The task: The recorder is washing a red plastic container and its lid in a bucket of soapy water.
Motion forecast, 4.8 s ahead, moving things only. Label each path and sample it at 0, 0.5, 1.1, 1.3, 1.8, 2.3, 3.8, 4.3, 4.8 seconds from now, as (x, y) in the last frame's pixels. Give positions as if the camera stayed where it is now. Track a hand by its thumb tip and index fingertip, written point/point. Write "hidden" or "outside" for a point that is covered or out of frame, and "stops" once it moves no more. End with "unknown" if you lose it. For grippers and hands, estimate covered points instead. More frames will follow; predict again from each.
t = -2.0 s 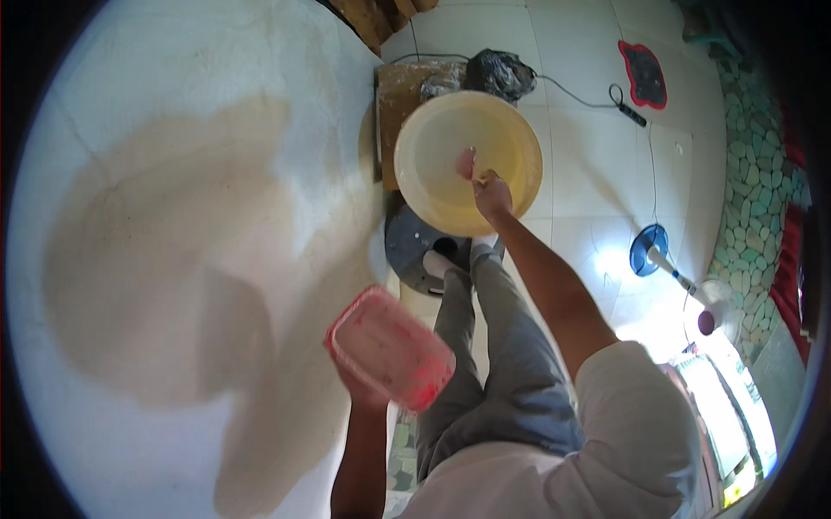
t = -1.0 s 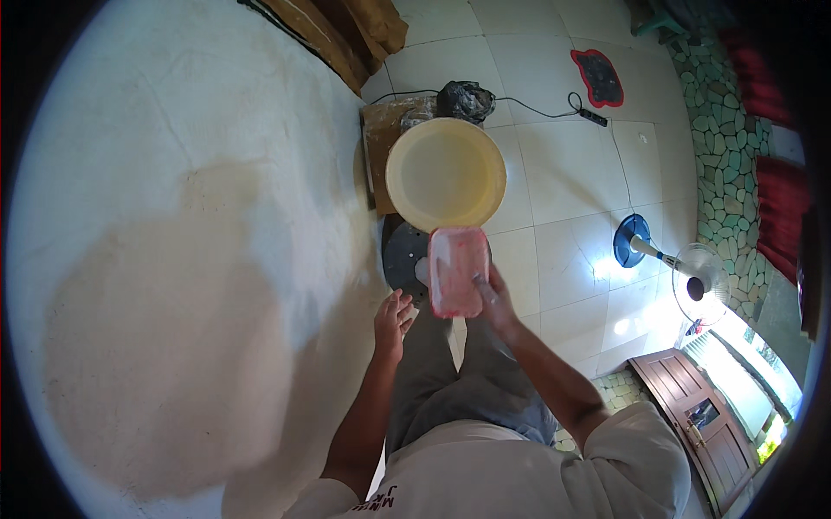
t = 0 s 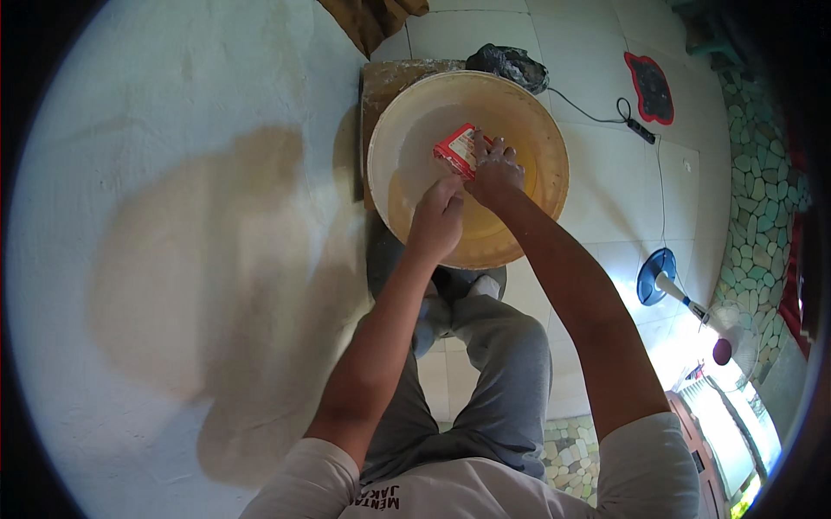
red plastic container: (461, 152) (462, 160) (468, 158) (461, 151) (458, 156) (463, 166) (454, 177) (452, 172) (463, 172)
left hand: (461, 190)/(459, 182) (436, 167)/(432, 167) (446, 169)/(438, 158) (453, 171)/(443, 157) (438, 162)/(439, 165) (443, 166)/(443, 167) (439, 203)/(431, 198) (441, 195)/(430, 190) (453, 190)/(439, 184)
right hand: (471, 185)/(483, 131) (463, 168)/(476, 123) (487, 161)/(491, 163) (478, 156)/(482, 157) (479, 155)/(490, 151) (526, 143)/(565, 114) (513, 182)/(515, 138) (519, 180)/(521, 141) (524, 182)/(524, 140)

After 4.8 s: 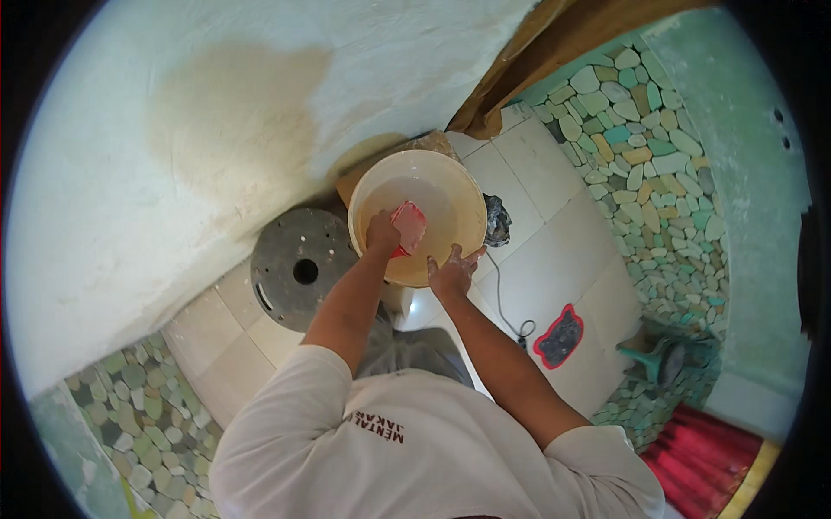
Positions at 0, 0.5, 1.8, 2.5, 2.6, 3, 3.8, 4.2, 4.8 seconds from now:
red plastic container: (406, 227) (412, 226) (419, 233) (437, 249) (432, 250) (406, 240) (393, 254) (389, 255) (400, 245)
left hand: (391, 228)/(388, 217) (396, 240)/(389, 236) (403, 242)/(404, 249) (406, 225)/(414, 229) (403, 227)/(413, 233) (402, 219)/(393, 229) (404, 249)/(371, 248) (392, 243)/(364, 256) (376, 238)/(393, 242)
right hand: (431, 261)/(457, 245) (441, 275)/(459, 246) (409, 210)/(410, 207) (404, 215)/(399, 209) (404, 222)/(400, 217) (429, 186)/(420, 183) (436, 172)/(435, 169) (435, 158)/(433, 155) (416, 208)/(407, 209)

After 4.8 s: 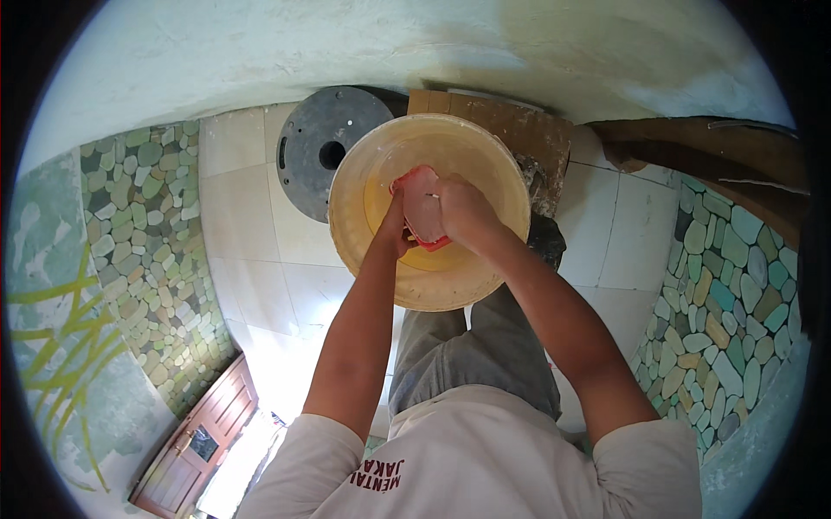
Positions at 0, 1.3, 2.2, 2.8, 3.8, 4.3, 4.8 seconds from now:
red plastic container: (421, 208) (437, 208) (436, 209) (423, 195) (428, 198) (427, 197) (420, 190)
left hand: (397, 185)/(420, 198) (413, 178)/(424, 195) (409, 178)/(422, 193) (404, 173)/(403, 178) (404, 173)/(422, 180) (403, 173)/(421, 181) (399, 169)/(401, 175)
right hand: (445, 199)/(438, 189) (427, 195)/(428, 196) (423, 203)/(421, 200) (421, 218)/(421, 219) (426, 202)/(424, 201) (422, 208)/(421, 209) (423, 210)/(422, 209)

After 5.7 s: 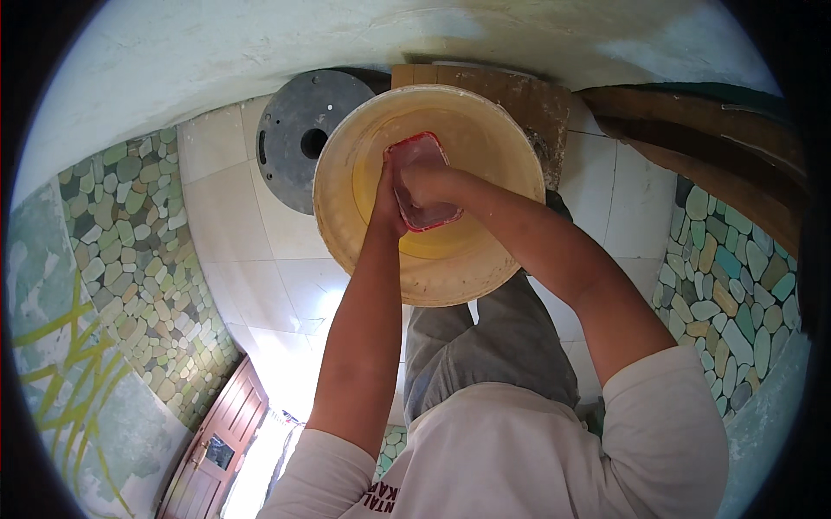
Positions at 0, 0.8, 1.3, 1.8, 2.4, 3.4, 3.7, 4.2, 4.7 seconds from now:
red plastic container: (423, 179) (420, 175) (430, 186) (428, 179) (431, 176) (419, 175) (422, 174) (440, 189) (429, 181)
left hand: (385, 154)/(419, 156) (386, 153)/(416, 155) (397, 156)/(419, 158) (395, 157)/(415, 158) (396, 155)/(415, 163) (388, 159)/(412, 167) (393, 160)/(401, 167) (422, 158)/(423, 172) (416, 160)/(397, 160)
right hand: (416, 195)/(414, 191) (421, 210)/(420, 203) (416, 165)/(417, 162) (414, 172)/(413, 177) (412, 176)/(414, 180) (413, 193)/(412, 195) (417, 201)/(416, 201) (427, 174)/(430, 178) (419, 204)/(419, 201)

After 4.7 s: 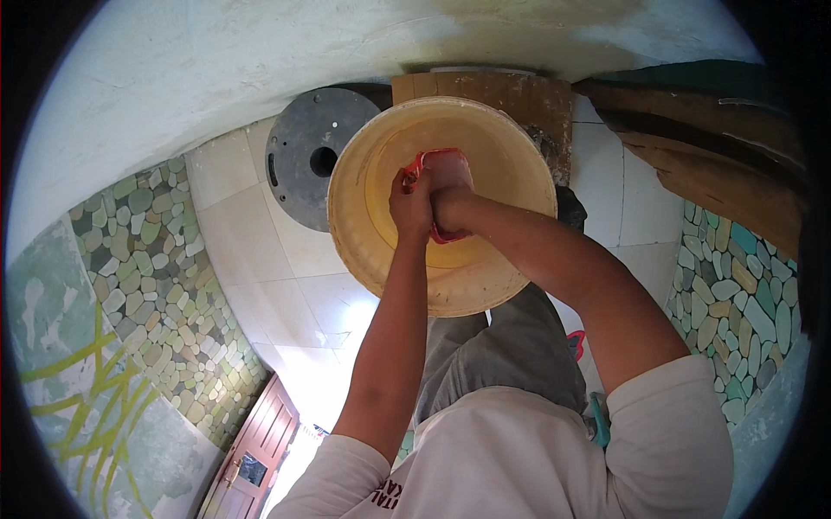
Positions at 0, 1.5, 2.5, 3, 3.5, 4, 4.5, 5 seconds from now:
red plastic container: (441, 191) (436, 182) (424, 171) (422, 170) (408, 160) (410, 189) (427, 234) (427, 214)
left hand: (426, 172)/(407, 172) (408, 166)/(417, 165) (408, 171)/(389, 163) (408, 170)/(387, 165) (438, 182)/(380, 155) (429, 221)/(374, 182) (402, 225)/(395, 200) (398, 188)/(414, 188)
right hand: (433, 214)/(433, 211) (420, 177)/(418, 174) (433, 199)/(439, 198) (427, 188)/(434, 192) (459, 173)/(456, 170) (457, 161)/(455, 155) (456, 153)/(450, 149) (449, 151)/(448, 145)

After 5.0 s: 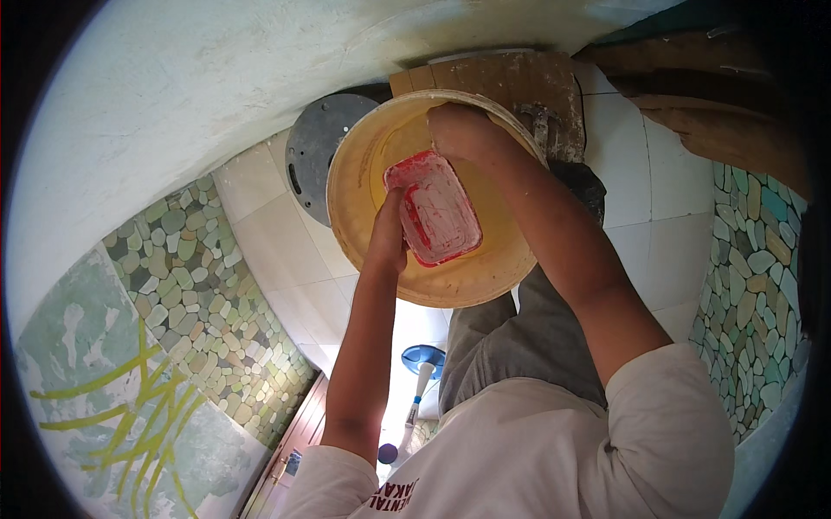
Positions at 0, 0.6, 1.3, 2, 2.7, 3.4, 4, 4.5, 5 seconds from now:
red plastic container: (432, 208) (435, 211) (418, 273) (356, 266) (372, 293) (378, 273) (375, 307) (388, 279) (377, 274)
left hand: (399, 186)/(418, 184) (388, 177)/(414, 180) (337, 247)/(352, 209) (284, 256)/(310, 181) (274, 236)/(359, 245) (269, 264)/(346, 175) (268, 273)/(360, 234) (276, 258)/(351, 181) (243, 265)/(329, 160)
right hand: (445, 143)/(445, 137) (423, 196)/(422, 195) (472, 276)/(457, 244) (365, 275)/(375, 257) (387, 313)/(388, 299) (382, 316)/(379, 294) (406, 275)/(408, 256) (413, 313)/(403, 298) (380, 321)/(370, 307)

